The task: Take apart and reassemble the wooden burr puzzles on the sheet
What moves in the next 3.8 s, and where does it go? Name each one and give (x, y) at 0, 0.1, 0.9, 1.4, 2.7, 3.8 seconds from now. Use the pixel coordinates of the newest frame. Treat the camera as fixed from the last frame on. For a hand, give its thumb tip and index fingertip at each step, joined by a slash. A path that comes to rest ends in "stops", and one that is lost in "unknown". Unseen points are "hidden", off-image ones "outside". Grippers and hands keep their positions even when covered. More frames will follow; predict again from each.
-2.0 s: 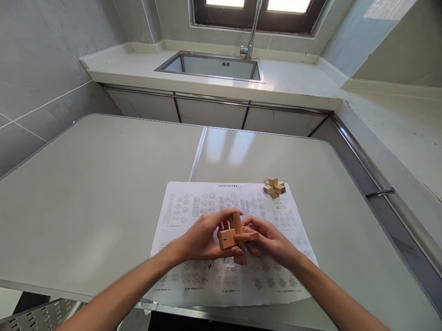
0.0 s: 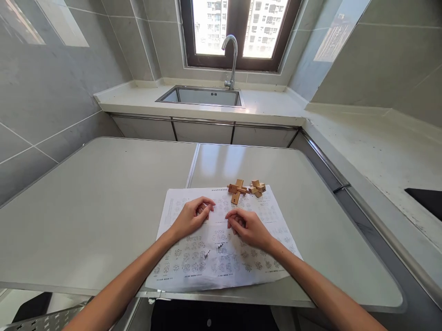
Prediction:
left hand: (211, 207)/(215, 207) (207, 210)/(211, 210) (174, 246)/(178, 243) (172, 254)/(176, 247) (163, 253)/(169, 247) (163, 250)/(169, 244)
right hand: (229, 219)/(227, 221) (229, 220)/(227, 222) (242, 245)/(237, 241) (253, 270)/(248, 265) (248, 267)/(246, 261) (255, 275)/(250, 261)

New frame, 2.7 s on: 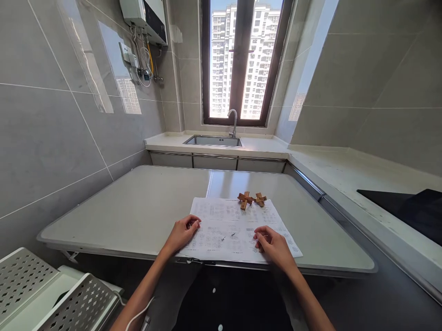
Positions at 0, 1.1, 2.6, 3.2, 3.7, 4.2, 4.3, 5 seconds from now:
right hand: (255, 233)/(255, 235) (260, 232)/(257, 234) (260, 232)/(258, 234) (260, 233)/(258, 234) (260, 234)/(258, 235) (265, 206)/(269, 198) (263, 202)/(269, 194) (265, 204)/(265, 202)

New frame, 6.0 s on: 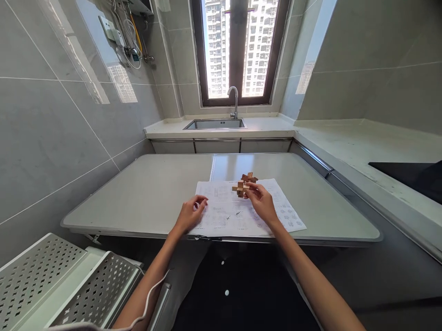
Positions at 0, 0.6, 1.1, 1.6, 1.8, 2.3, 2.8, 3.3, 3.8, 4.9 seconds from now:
small light wooden burr puzzle: (241, 189) (226, 207) (224, 206) (226, 206) (225, 205) (227, 211) (228, 212) (225, 206) (227, 209) (225, 204)
left hand: (207, 201)/(208, 202) (230, 219)/(228, 199) (226, 210)/(228, 201) (226, 206)/(229, 202) (228, 214)/(229, 199) (228, 225)/(231, 201) (227, 225)/(231, 201) (228, 216)/(229, 199) (226, 218)/(232, 200) (228, 216)/(227, 197)
right hand: (245, 189)/(245, 184) (232, 208)/(230, 207) (230, 211)/(227, 212) (231, 209)/(230, 214) (231, 209)/(229, 211) (231, 217)/(227, 217) (231, 220)/(229, 216) (228, 212)/(230, 220) (227, 218)/(224, 216) (229, 209)/(230, 208)

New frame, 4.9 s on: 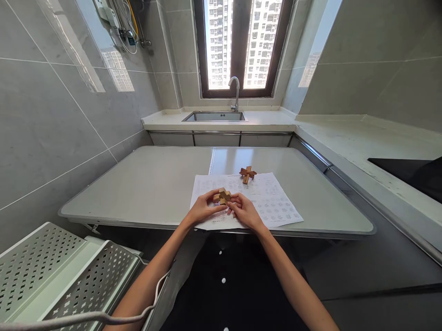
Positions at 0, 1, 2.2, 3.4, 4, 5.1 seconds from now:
small light wooden burr puzzle: (223, 197) (223, 195) (223, 196) (221, 193) (214, 191) (215, 194)
left hand: (226, 208)/(225, 190) (219, 201)/(216, 187) (222, 200)/(221, 199) (221, 197)/(220, 197) (213, 194)/(209, 198) (211, 197)/(206, 192)
right hand: (227, 202)/(228, 201) (231, 197)/(232, 197) (229, 198)/(228, 201) (228, 198)/(228, 205) (235, 193)/(237, 199) (226, 198)/(225, 198)

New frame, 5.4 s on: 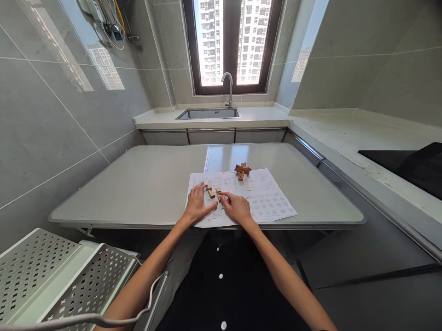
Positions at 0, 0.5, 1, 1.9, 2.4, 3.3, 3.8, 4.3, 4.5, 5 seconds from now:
reddish-brown wooden cross burr puzzle: (242, 171) (242, 171) (242, 171) (242, 171) (239, 171) (222, 176) (219, 190) stops
small light wooden burr puzzle: (211, 192) (215, 193) (203, 180) hidden hidden (192, 180) stops
left hand: (215, 203)/(209, 186) (221, 201)/(220, 185) (210, 181)/(209, 176) (201, 176)/(201, 166) (208, 183)/(212, 169) (218, 186)/(209, 165) (215, 191)/(219, 182) (217, 191)/(221, 191) (219, 193)/(220, 183) (226, 207)/(223, 181)
right hand: (222, 197)/(219, 194) (222, 196)/(222, 194) (223, 197)/(225, 191) (229, 187)/(226, 189) (243, 168)/(245, 166) (228, 175)/(228, 175) (225, 186)/(223, 187) stops

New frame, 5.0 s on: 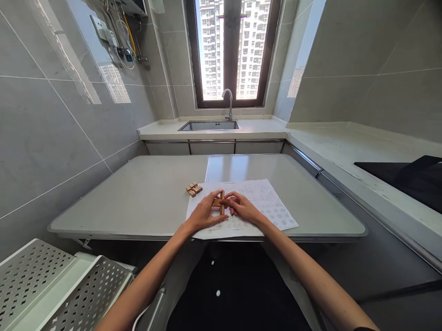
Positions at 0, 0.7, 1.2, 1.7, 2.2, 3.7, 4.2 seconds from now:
reddish-brown wooden cross burr puzzle: (220, 203) (218, 204) (219, 204) (220, 203) (213, 195) (219, 204) (218, 204)
left hand: (227, 218)/(224, 191) (227, 216)/(221, 192) (227, 216)/(222, 193) (228, 215)/(222, 194) (212, 195)/(212, 185) (227, 217)/(221, 191) (224, 211)/(221, 193)
right hand: (226, 199)/(224, 200) (224, 200)/(223, 201) (224, 201)/(224, 203) (225, 201)/(225, 202) (223, 204)/(222, 200) (227, 200)/(233, 208) (227, 201)/(227, 207)

